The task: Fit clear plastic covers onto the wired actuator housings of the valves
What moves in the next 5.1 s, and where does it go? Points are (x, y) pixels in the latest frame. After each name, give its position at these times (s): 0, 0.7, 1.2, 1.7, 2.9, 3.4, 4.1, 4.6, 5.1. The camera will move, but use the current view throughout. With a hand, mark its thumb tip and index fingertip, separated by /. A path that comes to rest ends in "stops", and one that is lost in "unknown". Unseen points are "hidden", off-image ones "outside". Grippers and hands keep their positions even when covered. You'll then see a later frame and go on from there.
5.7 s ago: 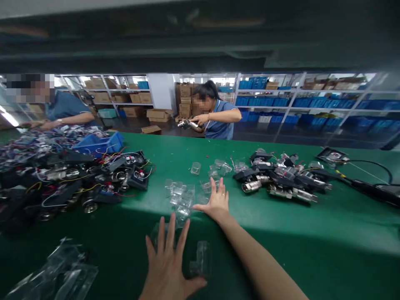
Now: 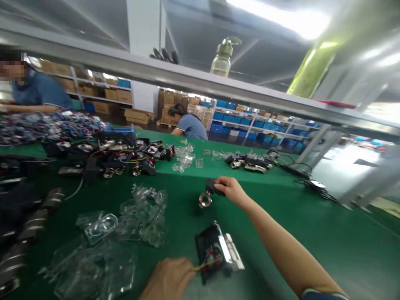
valve with black actuator housing and yellow wires: (217, 252) (220, 254) (225, 245) (221, 236) (221, 238) (218, 251) (221, 247) (225, 241) (225, 242)
valve with black actuator housing and red-white wires: (209, 192) (231, 209) (233, 213) (233, 213) (233, 213) (227, 210) (206, 198) stops
left hand: (192, 270)/(193, 282) (193, 267)/(194, 274) (190, 260)/(188, 277) (185, 261)/(183, 254) (176, 248)/(174, 262) (177, 245)/(174, 260) (173, 239)/(171, 262) (176, 249)/(179, 247) (175, 244)/(173, 254)
right hand: (216, 185)/(218, 189) (246, 214)/(244, 215) (198, 270)/(195, 265) (195, 261)/(194, 256) (182, 248)/(182, 253) (233, 199)/(236, 195) (177, 246)/(175, 255) (183, 241)/(183, 251) (180, 248)/(176, 254)

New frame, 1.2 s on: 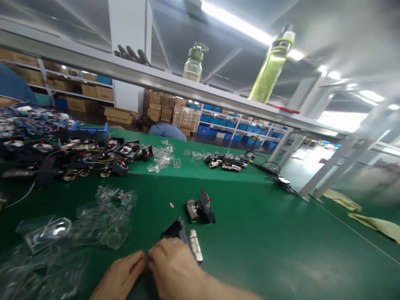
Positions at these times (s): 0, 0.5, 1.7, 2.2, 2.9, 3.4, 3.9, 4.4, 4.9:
valve with black actuator housing and yellow wires: (185, 239) (185, 231) (182, 233) (176, 246) (180, 241) (185, 236) stops
valve with black actuator housing and red-white wires: (200, 208) (200, 208) (200, 208) (196, 207) (171, 196) stops
left hand: (147, 258)/(144, 275) (142, 260)/(143, 253) (132, 247)/(130, 262) (132, 244)/(129, 260) (130, 238)/(126, 262) (133, 248)/(137, 246) (132, 243)/(130, 254) (129, 250)/(136, 254) (132, 243)/(127, 258)
right hand: (151, 265)/(149, 262) (152, 258)/(153, 253) (139, 246)/(140, 252) (201, 196)/(206, 193) (135, 245)/(131, 255) (142, 240)/(141, 250) (138, 247)/(133, 254) (139, 245)/(137, 253) (135, 251)/(132, 256)

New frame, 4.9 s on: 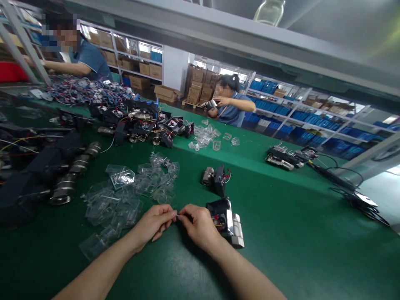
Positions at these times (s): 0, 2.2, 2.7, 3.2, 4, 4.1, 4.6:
valve with black actuator housing and yellow wires: (226, 223) (220, 206) (221, 207) (222, 208) (228, 222) stops
left hand: (179, 209)/(174, 220) (179, 215)/(173, 218) (178, 212)/(171, 216) (178, 204)/(170, 217) (171, 200)/(165, 211) (166, 198)/(162, 198) (167, 201)/(167, 185)

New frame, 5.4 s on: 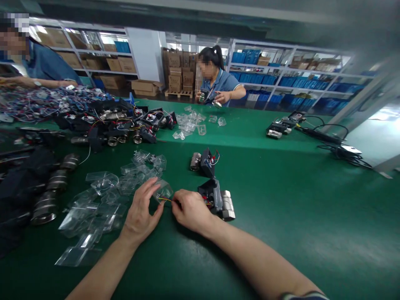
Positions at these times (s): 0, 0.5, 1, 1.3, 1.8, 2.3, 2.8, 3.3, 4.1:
clear plastic cover: (162, 192) (161, 197) (157, 207) (158, 212) (159, 214) (160, 212) (160, 214) (159, 214) (163, 212)
left hand: (161, 199)/(160, 183) (163, 204)/(160, 183) (164, 206)/(161, 183) (161, 202)/(165, 188) (161, 203)/(166, 202) (162, 201)/(165, 200) (164, 202)/(166, 206) (164, 203)/(163, 208) (164, 200)/(163, 208)

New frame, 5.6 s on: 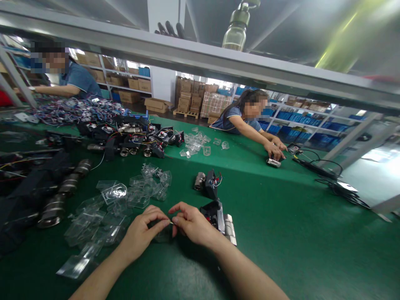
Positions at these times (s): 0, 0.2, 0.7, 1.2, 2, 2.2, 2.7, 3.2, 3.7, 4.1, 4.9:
left hand: (168, 219)/(169, 225) (168, 218)/(167, 227) (169, 224)/(170, 223) (168, 216)/(164, 229) (168, 224)/(169, 224) (168, 221)/(167, 227) (168, 223)/(173, 215) (169, 222)/(171, 224) (169, 221)/(171, 226) (173, 222)/(163, 234) (169, 218)/(161, 231)
right hand: (173, 219)/(168, 216) (173, 222)/(171, 226) (174, 223)/(173, 227) (172, 219)/(168, 222) (174, 220)/(175, 225) (173, 221)/(173, 225) (174, 223)/(173, 226) (175, 219)/(175, 231) (174, 223)/(173, 229) (174, 229)/(172, 231) (176, 232)/(173, 233)

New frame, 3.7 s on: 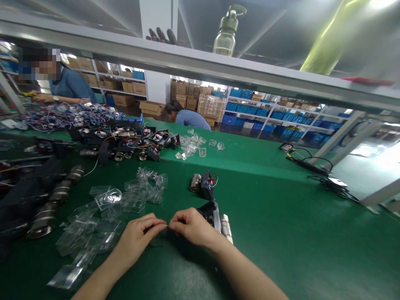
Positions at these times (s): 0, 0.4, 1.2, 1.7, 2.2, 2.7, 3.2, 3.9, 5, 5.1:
clear plastic cover: (159, 237) (160, 240) (162, 239) (151, 226) (156, 230) (161, 230) stops
left hand: (165, 224)/(166, 230) (168, 225)/(158, 238) (164, 221)/(156, 234) (159, 236)/(153, 213) (161, 237)/(155, 215) (165, 236)/(162, 216) (164, 235)/(161, 215) (160, 236)/(163, 215) (164, 236)/(163, 215) (165, 237)/(164, 215)
right hand: (170, 226)/(169, 232) (169, 232)/(168, 234) (172, 234)/(169, 236) (175, 226)/(172, 230) (170, 238)/(170, 242) (170, 239)/(169, 243) (172, 235)/(172, 242) stops

